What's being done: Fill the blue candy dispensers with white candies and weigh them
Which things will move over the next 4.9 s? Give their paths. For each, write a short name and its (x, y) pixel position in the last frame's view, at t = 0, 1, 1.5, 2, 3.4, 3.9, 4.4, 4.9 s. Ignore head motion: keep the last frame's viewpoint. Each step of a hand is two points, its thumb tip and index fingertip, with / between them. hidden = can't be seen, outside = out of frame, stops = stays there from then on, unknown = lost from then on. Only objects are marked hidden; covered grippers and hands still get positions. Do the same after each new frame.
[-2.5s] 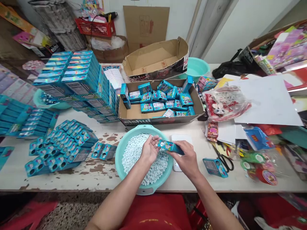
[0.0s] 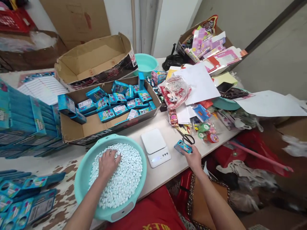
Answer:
blue candy dispenser: (183, 148) (157, 136) (157, 136) (156, 137) (137, 158) (155, 139) stops
blue candy dispenser: (106, 116) (106, 116) (106, 116) (106, 116) (106, 116) (107, 115) (103, 119) (149, 183)
left hand: (119, 154)/(117, 151) (121, 163)/(121, 160) (124, 165)/(125, 161) (108, 163)/(111, 167) (109, 159)/(108, 164) (106, 117)/(102, 116) (110, 112)/(104, 111) (146, 180)/(152, 166)
right hand: (182, 148)/(186, 146) (177, 151)/(178, 150) (174, 149)/(176, 148) (153, 139)/(157, 132) (133, 163)/(136, 154) (153, 139)/(155, 135) (174, 144)/(177, 137) (144, 199)/(148, 167)

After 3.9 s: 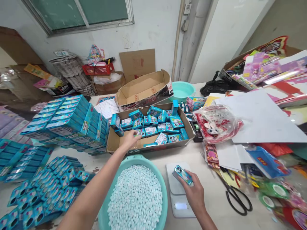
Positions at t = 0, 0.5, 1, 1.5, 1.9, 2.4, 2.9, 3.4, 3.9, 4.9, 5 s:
blue candy dispenser: (183, 175) (183, 174) (183, 174) (183, 174) (183, 174) (183, 174) (183, 174) (183, 174) (183, 174) (182, 169) (168, 164)
blue candy dispenser: (140, 133) (137, 135) outside outside outside outside outside outside outside outside outside
handful of white candies: hidden hidden hidden hidden hidden (135, 189) (140, 187) (144, 186) (149, 184) hidden hidden
left hand: (139, 137)/(136, 135) (143, 132)/(139, 130) outside/(175, 218) (167, 182)/(166, 180) (149, 192)/(147, 192) (138, 182)/(138, 183) (184, 170)/(181, 170) (188, 168)/(182, 168) (153, 177)/(153, 176) (174, 172)/(175, 172) (161, 169)/(160, 168)
right hand: (180, 176)/(183, 171) (210, 196)/(216, 186) outside/(170, 216) outside outside outside outside outside outside outside outside

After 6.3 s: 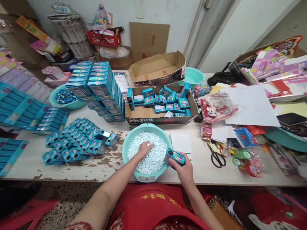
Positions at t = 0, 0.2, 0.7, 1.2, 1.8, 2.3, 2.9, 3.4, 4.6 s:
blue candy dispenser: (174, 157) (167, 156) (154, 153) (153, 152) (153, 148) (153, 147) (161, 147) (166, 147) (156, 148)
handful of white candies: hidden (146, 147) (145, 145) (147, 143) hidden hidden hidden hidden (151, 142)
left hand: (154, 145)/(151, 147) (148, 138)/(148, 143) (145, 134)/(145, 137) (145, 132)/(146, 137) (147, 130)/(148, 135) (146, 131)/(149, 133) (141, 128)/(145, 130) (156, 146)/(154, 147) (151, 130)/(148, 132)
right hand: (170, 159)/(175, 154) (163, 157)/(168, 152) (150, 155)/(152, 149) (148, 154)/(152, 148) (148, 151)/(152, 145) (148, 151)/(152, 144) (156, 150)/(160, 144) (162, 148)/(166, 143) (154, 150)/(155, 145)

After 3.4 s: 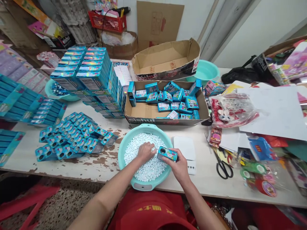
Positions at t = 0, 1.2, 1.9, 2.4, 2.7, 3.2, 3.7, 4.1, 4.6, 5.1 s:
blue candy dispenser: (167, 155) (156, 155) (157, 153) (157, 152) (158, 153) (157, 150) (163, 155) (157, 157) (156, 156) (166, 158)
left hand: (156, 149)/(154, 149) (151, 135)/(148, 137) (152, 132)/(151, 138) (150, 132)/(151, 137) (146, 134)/(146, 139) (151, 142)/(155, 143) (149, 144)/(147, 150) (148, 137)/(149, 145) (147, 136)/(148, 144) (153, 147)/(151, 146)
right hand: (163, 157)/(168, 150) (154, 156)/(156, 151) (154, 154)/(156, 149) (154, 154)/(157, 149) (156, 157)/(159, 149) (152, 153)/(156, 147) (159, 158)/(163, 151) (152, 159)/(155, 152) (152, 159)/(155, 152) (167, 162)/(170, 153)

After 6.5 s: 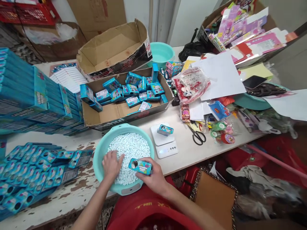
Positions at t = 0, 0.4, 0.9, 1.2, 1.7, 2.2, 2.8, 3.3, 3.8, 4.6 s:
blue candy dispenser: (140, 167) (150, 160) (137, 157) (134, 156) (135, 154) (135, 154) (134, 153) (148, 156) (134, 158) (133, 158)
left hand: (124, 151)/(121, 149) (135, 144)/(133, 146) (119, 143)/(121, 145) (119, 139)/(120, 143) (119, 137)/(122, 143) (117, 137)/(123, 142) (116, 137)/(123, 138) (139, 149)/(137, 151) (115, 144)/(117, 148) (117, 143)/(120, 149)
right hand: (137, 173)/(140, 160) (144, 165)/(149, 157) (135, 160)/(134, 153) (131, 160)/(133, 152) (132, 157)/(132, 150) (132, 158)/(132, 150) (133, 158)/(136, 150) (145, 160)/(148, 151) (133, 161)/(134, 154) (130, 162)/(130, 155)

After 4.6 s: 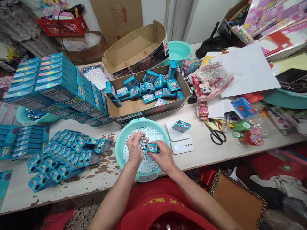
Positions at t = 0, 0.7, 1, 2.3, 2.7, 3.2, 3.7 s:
blue candy dispenser: (181, 126) (181, 126) (181, 126) (181, 126) (179, 124) (161, 138) (172, 133)
blue candy dispenser: (152, 148) (154, 147) (154, 147) (211, 141) stops
left hand: (140, 130)/(141, 137) (142, 128)/(144, 135) (143, 126)/(145, 134) (151, 139)/(149, 142) (149, 133)/(149, 136) (146, 130)/(151, 130) (152, 131)/(154, 133)
right hand: (149, 151)/(150, 144) (151, 151)/(152, 144) (152, 149)/(153, 142) (204, 138)/(217, 136) (178, 126)/(181, 122) (163, 139)/(161, 134) (175, 136)/(178, 130)

